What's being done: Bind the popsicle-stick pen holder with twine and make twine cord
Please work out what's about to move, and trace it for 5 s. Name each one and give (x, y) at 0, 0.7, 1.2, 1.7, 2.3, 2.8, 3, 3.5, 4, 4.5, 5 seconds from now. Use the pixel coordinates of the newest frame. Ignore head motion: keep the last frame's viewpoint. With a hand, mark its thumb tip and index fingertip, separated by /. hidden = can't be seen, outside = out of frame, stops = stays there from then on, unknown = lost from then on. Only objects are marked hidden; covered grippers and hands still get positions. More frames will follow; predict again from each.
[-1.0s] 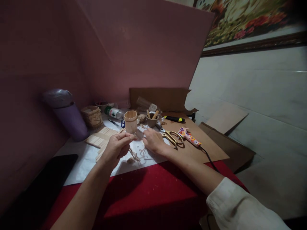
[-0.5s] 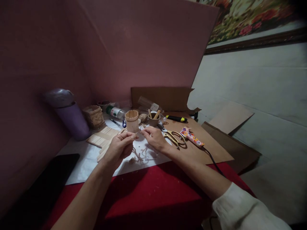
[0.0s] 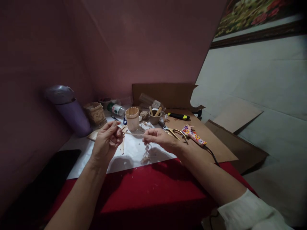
length of jute twine: (141, 137) (122, 138) (125, 139) (126, 137) (141, 128) (148, 133) (147, 137) (142, 142) (142, 142) (145, 140) (140, 137)
small twine scrap: (143, 162) (142, 119) (141, 100) hidden hidden hidden hidden hidden hidden hidden hidden
left hand: (118, 125)/(119, 123) (105, 122)/(104, 123) (114, 125)/(113, 124) (118, 124)/(118, 124) (119, 127)/(120, 127) (139, 133)/(138, 139) (142, 134)/(142, 133) (141, 136)/(139, 146) (142, 138)/(137, 146) (145, 139)/(145, 139) (119, 126)/(115, 131)
right hand: (143, 138)/(145, 143) (148, 162)/(147, 161) (141, 95)/(139, 93) (120, 123)/(122, 128) (162, 117)/(163, 123) (164, 120)/(167, 123) (153, 131)/(157, 136) (143, 142)/(146, 144) (142, 145)/(145, 149) (144, 139)/(147, 145) (147, 136)/(149, 144)

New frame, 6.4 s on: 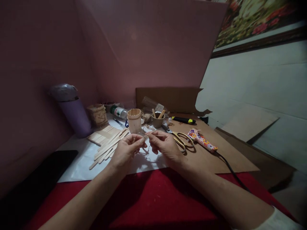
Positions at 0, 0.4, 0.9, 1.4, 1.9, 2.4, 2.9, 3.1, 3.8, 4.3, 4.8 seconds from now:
length of jute twine: (145, 142) (147, 142) (144, 146) (144, 146) (148, 133) (150, 134) (149, 135) (150, 135) (154, 133) (154, 141) (152, 143)
left hand: (146, 139)/(144, 141) (146, 138)/(147, 137) (147, 140)/(140, 146) (147, 134)/(138, 144) (150, 122)/(145, 135) (152, 129)/(151, 131) (151, 131)/(149, 133) (152, 131)/(150, 133) (155, 133)/(155, 136) (155, 135)/(153, 140) (155, 132)/(154, 136)
right hand: (148, 134)/(147, 138) (148, 141)/(149, 144) (145, 153)/(145, 153) (144, 153)/(149, 152) (148, 132)/(151, 139) (152, 130)/(153, 138) (150, 131)/(151, 139) (151, 129)/(152, 138) (152, 135)/(155, 135) (154, 128)/(156, 135) (154, 130)/(153, 132)

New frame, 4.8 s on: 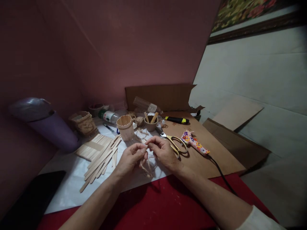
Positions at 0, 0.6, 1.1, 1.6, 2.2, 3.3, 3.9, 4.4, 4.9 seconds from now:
left hand: (148, 148)/(147, 150) (147, 147)/(143, 151) (147, 149)/(146, 151) (145, 148)/(144, 152) (148, 148)/(144, 153) (140, 148)/(141, 150) (144, 146)/(145, 150) (146, 149)/(143, 157) (146, 148)/(143, 153)
right hand: (147, 144)/(146, 146) (146, 147)/(146, 148) (146, 143)/(149, 150) (147, 143)/(148, 152) (148, 147)/(146, 150) (145, 153)/(145, 154) (146, 146)/(148, 147) (146, 146)/(148, 148) (147, 144)/(148, 145)

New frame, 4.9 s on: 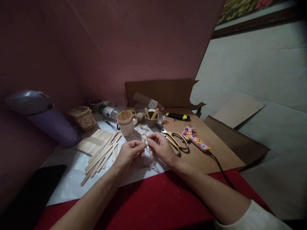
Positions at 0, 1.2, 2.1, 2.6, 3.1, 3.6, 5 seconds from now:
length of jute twine: (149, 151) (150, 153) (144, 144) (144, 142) (148, 155) (149, 155) (144, 145)
left hand: (147, 143)/(144, 149) (145, 144)/(142, 147) (144, 144)/(143, 140) (145, 143)/(142, 138) (145, 142)/(144, 143) (147, 141)/(144, 146) (146, 141)/(142, 142)
right hand: (147, 139)/(148, 141) (148, 141)/(147, 143) (146, 144)/(147, 145) (146, 144)/(147, 147) (145, 143)/(148, 149) (146, 145)/(147, 147) (144, 144)/(146, 145)

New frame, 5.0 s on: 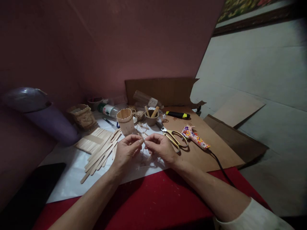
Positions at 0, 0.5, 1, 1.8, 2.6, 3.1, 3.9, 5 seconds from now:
length of jute twine: (143, 143) (146, 143) (144, 143) (142, 146) (145, 148) (146, 145) (149, 149) (147, 154)
left hand: (145, 139)/(142, 141) (147, 143)/(145, 145) (143, 141)/(142, 143) (141, 138)/(139, 145) (146, 142)/(143, 149) (147, 142)/(143, 147) (144, 140)/(140, 145) (148, 146)/(147, 142)
right hand: (144, 142)/(145, 143) (146, 138)/(149, 140) (144, 145)/(146, 145) (146, 146)/(143, 146) (146, 140)/(146, 142) (147, 138)/(148, 141) (152, 136)/(153, 137) (147, 138)/(149, 140)

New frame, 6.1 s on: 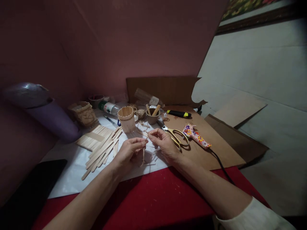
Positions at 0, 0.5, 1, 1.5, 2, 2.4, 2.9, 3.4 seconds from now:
length of jute twine: (145, 149) (144, 150) (148, 154) (147, 155) (148, 156) (147, 155) (145, 146) (145, 144)
left hand: (149, 143)/(146, 143) (147, 139)/(143, 143) (147, 141)/(146, 146) (146, 139)/(147, 145) (148, 139)/(149, 145) (147, 140)/(147, 143) (143, 135)/(139, 139) (141, 134)/(136, 139)
right hand: (149, 135)/(150, 136) (148, 137)/(148, 136) (145, 140)/(147, 139) (145, 141)/(146, 139) (145, 143)/(147, 141) (144, 148)/(146, 145) (150, 133)/(151, 135) (152, 133)/(153, 134)

